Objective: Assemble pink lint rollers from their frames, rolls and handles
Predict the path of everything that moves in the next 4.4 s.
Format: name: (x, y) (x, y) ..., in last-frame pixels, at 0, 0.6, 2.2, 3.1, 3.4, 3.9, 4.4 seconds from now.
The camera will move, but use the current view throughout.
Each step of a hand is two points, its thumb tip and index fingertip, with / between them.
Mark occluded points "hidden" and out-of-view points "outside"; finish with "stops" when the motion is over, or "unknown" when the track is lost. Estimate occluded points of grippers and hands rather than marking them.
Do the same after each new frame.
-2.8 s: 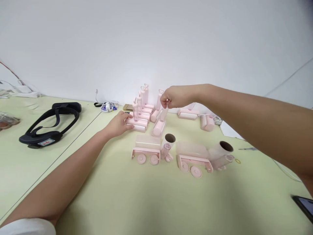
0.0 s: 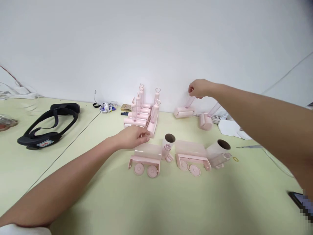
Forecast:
assembled pink lint roller: (185, 110) (149, 86) (148, 98) stops
assembled pink lint roller: (207, 120) (207, 120) (211, 123) (198, 116) (187, 110) (193, 110) (193, 110)
left hand: (149, 138)/(150, 137) (135, 133)/(136, 133) (133, 146)/(133, 148) (130, 146)/(129, 147) stops
right hand: (188, 96)/(188, 94) (148, 62)/(148, 46) (233, 118)/(236, 119) (205, 99)/(208, 99) (189, 98)/(191, 97) (198, 96)/(204, 88) (208, 120)/(210, 123)

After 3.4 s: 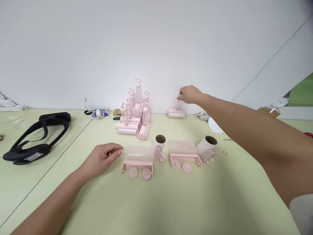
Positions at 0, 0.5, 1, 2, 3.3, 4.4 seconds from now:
assembled pink lint roller: (177, 110) (183, 110) stops
left hand: (122, 151)/(123, 153) (123, 152)/(124, 153) (123, 152)/(124, 153) (122, 151)/(122, 153) (125, 175)/(129, 174) (131, 148)/(129, 139)
right hand: (178, 99)/(180, 98) (186, 96)/(191, 88) (199, 118)/(201, 121) (194, 114)/(197, 115) (245, 179)/(241, 183) (180, 212)/(176, 217)

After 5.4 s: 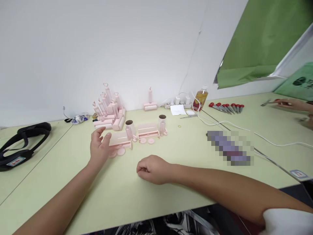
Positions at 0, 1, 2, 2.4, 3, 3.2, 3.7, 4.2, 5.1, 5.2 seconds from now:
white adhesive roll: (162, 122) (162, 122) (159, 113) (134, 161) (137, 156) (137, 155) stops
round pink end cap: (143, 140) (143, 140) (143, 140) (146, 146) (151, 154) (153, 157) (162, 174) (157, 159) hidden hidden
left hand: (109, 132)/(106, 127) (139, 152)/(142, 153) (139, 153)/(138, 139) (143, 169)/(141, 158) (144, 163)/(143, 153) (143, 162)/(141, 147) (142, 160)/(143, 147) stops
right hand: (141, 174)/(140, 177) (161, 138)/(158, 139) (166, 111)/(168, 115) (145, 153)/(142, 146) (151, 162)/(150, 160) (151, 159)/(152, 159) (158, 177)/(156, 167) (159, 162)/(158, 160) (153, 151)/(146, 144) (151, 153)/(144, 146)

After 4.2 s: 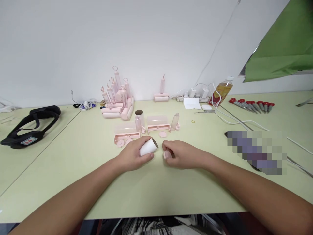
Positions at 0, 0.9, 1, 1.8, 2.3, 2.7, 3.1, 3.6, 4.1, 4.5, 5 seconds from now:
round pink end cap: (167, 155) hidden hidden hidden hidden hidden (164, 139) (162, 143) (162, 145) (159, 144) (156, 140)
left hand: (152, 155)/(154, 143) (152, 155)/(155, 143) (153, 155)/(155, 142) (153, 154)/(154, 143) (153, 154)/(154, 143) (153, 155)/(155, 145) (153, 155)/(155, 145) (152, 155)/(155, 146) (152, 155)/(152, 147) (154, 155)/(155, 143) (153, 149)/(152, 136)
right hand: (168, 158)/(167, 156) (162, 145)/(155, 137) (161, 147)/(153, 139) (161, 146)/(156, 138) (160, 147)/(155, 142) (162, 147)/(156, 141) (163, 143)/(159, 135) (162, 145)/(159, 142) (162, 148)/(160, 145) (159, 148)/(159, 143) (169, 141)/(172, 129)

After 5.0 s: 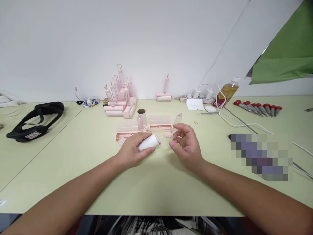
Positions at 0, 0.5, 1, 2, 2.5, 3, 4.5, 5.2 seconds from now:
white adhesive roll: (149, 143) (147, 141) (148, 147) (154, 148) (157, 148) (155, 145) (143, 145) (145, 145)
round pink end cap: (157, 139) (149, 139) (140, 138) hidden hidden hidden (141, 134) (144, 141)
round pink end cap: (168, 134) (168, 134) (167, 138) (166, 144) (166, 141) (165, 138) hidden hidden
pink roller frame: (160, 127) (160, 127) (160, 127) (160, 127) (160, 127) (160, 127) (159, 139) (162, 139)
left hand: (154, 149)/(153, 136) (151, 146)/(151, 130) (146, 144)/(144, 133) (149, 157)/(154, 136) (157, 158)/(161, 140) (155, 155)/(158, 136) (149, 145)/(139, 133) (151, 152)/(146, 138)
right hand: (171, 141)/(174, 129) (169, 139)/(165, 131) (167, 141)/(163, 139) (165, 138)/(160, 138) (168, 141)/(161, 131) (172, 144)/(176, 120) (173, 142)/(171, 142) (174, 144)/(169, 137)

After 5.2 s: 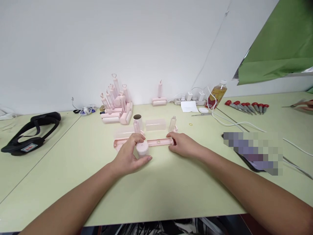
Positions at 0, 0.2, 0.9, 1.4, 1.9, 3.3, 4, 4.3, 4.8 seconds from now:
white adhesive roll: (142, 150) (142, 150) (139, 141) (146, 150) (145, 143) (149, 152) (151, 159) stops
round pink end cap: (142, 146) (143, 145) (129, 133) (142, 138) (141, 135) hidden hidden hidden hidden
pink roller frame: (160, 142) (160, 143) (159, 154) (161, 156) (162, 149) (158, 157) (160, 163) stops
left hand: (149, 156)/(143, 142) (145, 156)/(145, 144) (139, 140)/(130, 130) (148, 150)/(145, 136) (148, 150)/(139, 128) (151, 155)/(149, 134) (150, 167)/(162, 147) (149, 167)/(163, 151) (151, 168)/(164, 153)
right hand: (171, 146)/(167, 140) (170, 144)/(167, 142) (167, 147)/(165, 148) (164, 141)/(169, 144) (165, 139)/(165, 135) (161, 140)/(160, 147) (161, 152)/(156, 161) (161, 153)/(159, 162) (162, 155)/(163, 161)

